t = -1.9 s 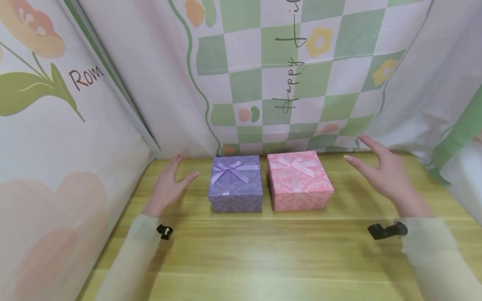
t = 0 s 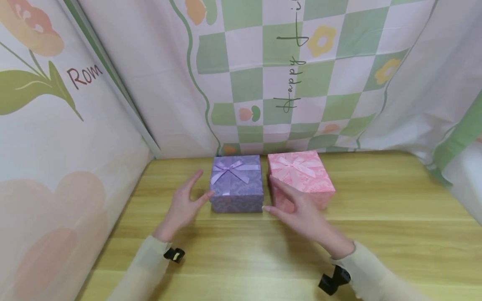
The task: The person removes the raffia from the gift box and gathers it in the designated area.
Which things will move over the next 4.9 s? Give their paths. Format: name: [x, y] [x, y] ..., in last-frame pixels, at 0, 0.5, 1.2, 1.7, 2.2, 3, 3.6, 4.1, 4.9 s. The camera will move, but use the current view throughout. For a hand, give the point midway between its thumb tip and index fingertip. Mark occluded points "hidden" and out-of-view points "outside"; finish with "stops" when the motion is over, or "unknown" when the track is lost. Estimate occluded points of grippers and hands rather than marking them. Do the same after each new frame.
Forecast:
purple gift box lid with bow: [236, 176] [236, 176] [230, 177] [227, 176] [227, 175] [227, 176] [226, 175] [225, 174] [223, 165]
purple gift box base: [237, 206] [237, 206] [232, 206] [229, 207] [228, 200] stops
right hand: [277, 192] [269, 196] [259, 190] [255, 186] [256, 183] [255, 183] [255, 182] [255, 181] [253, 172]

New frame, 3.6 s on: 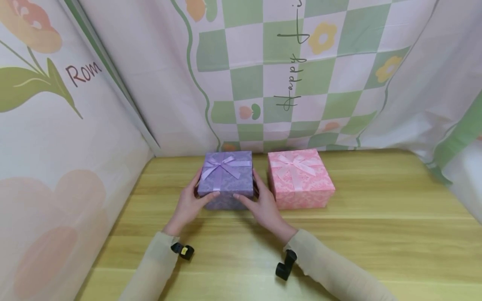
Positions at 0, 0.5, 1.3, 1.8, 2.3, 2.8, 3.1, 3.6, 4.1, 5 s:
purple gift box lid with bow: [226, 173] [225, 172] [223, 164] [220, 158] [216, 154] [212, 150] [211, 149] [207, 151] [209, 157] [203, 153]
left hand: [220, 179] [220, 178] [216, 171] [210, 166] [207, 165] [200, 160] [197, 160] [189, 162] [190, 161] [182, 156]
right hand: [255, 180] [255, 179] [253, 171] [251, 164] [250, 164] [246, 161] [248, 157] [250, 154] [248, 155] [242, 151]

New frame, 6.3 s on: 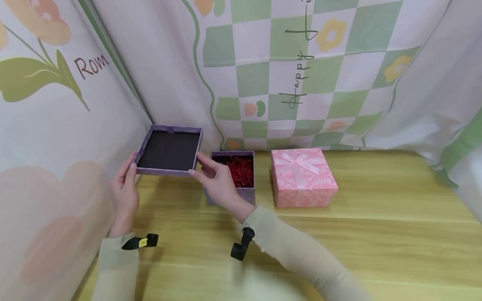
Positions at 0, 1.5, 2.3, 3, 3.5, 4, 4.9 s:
purple gift box lid with bow: [169, 150] [175, 180] [175, 178] [170, 175] stops
left hand: [144, 157] [156, 187] [158, 187] [157, 185] [160, 172] [178, 164] [213, 168]
right hand: [204, 161] [199, 193] [199, 189] [197, 190] [193, 188] [211, 177] unknown

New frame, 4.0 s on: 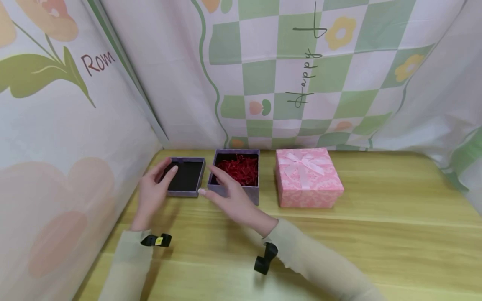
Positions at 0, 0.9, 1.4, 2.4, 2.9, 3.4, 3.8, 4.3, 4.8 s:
red raffia bunch: [239, 170] [239, 170] [239, 170] [239, 170] [239, 170] [225, 170] [225, 171] [223, 173] [221, 175]
left hand: [182, 162] [217, 167] [232, 167] stops

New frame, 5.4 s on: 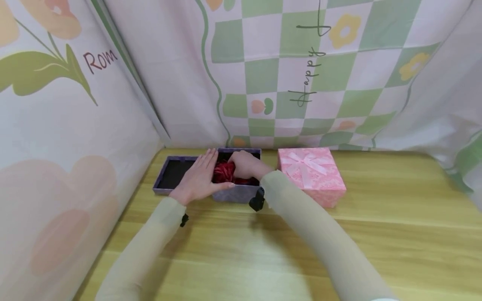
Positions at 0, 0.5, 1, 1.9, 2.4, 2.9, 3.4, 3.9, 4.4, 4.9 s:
red raffia bunch: [226, 172] [234, 168] [238, 158] [233, 146] [226, 159] [220, 193] [217, 222] [220, 237] stops
right hand: [243, 174] [246, 164] [248, 150] [249, 134] [245, 145] [235, 182] [227, 208] [229, 226] [224, 223] [230, 212]

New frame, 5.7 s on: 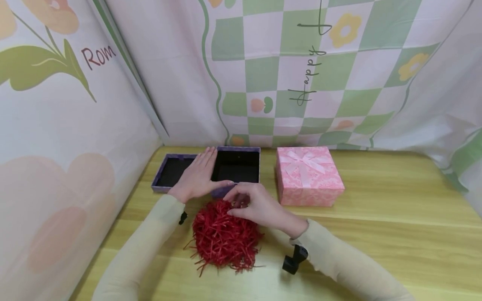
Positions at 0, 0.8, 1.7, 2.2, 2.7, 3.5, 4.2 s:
right hand: [237, 206] [267, 176] [332, 159] [354, 153] [354, 163] [340, 176] [336, 176]

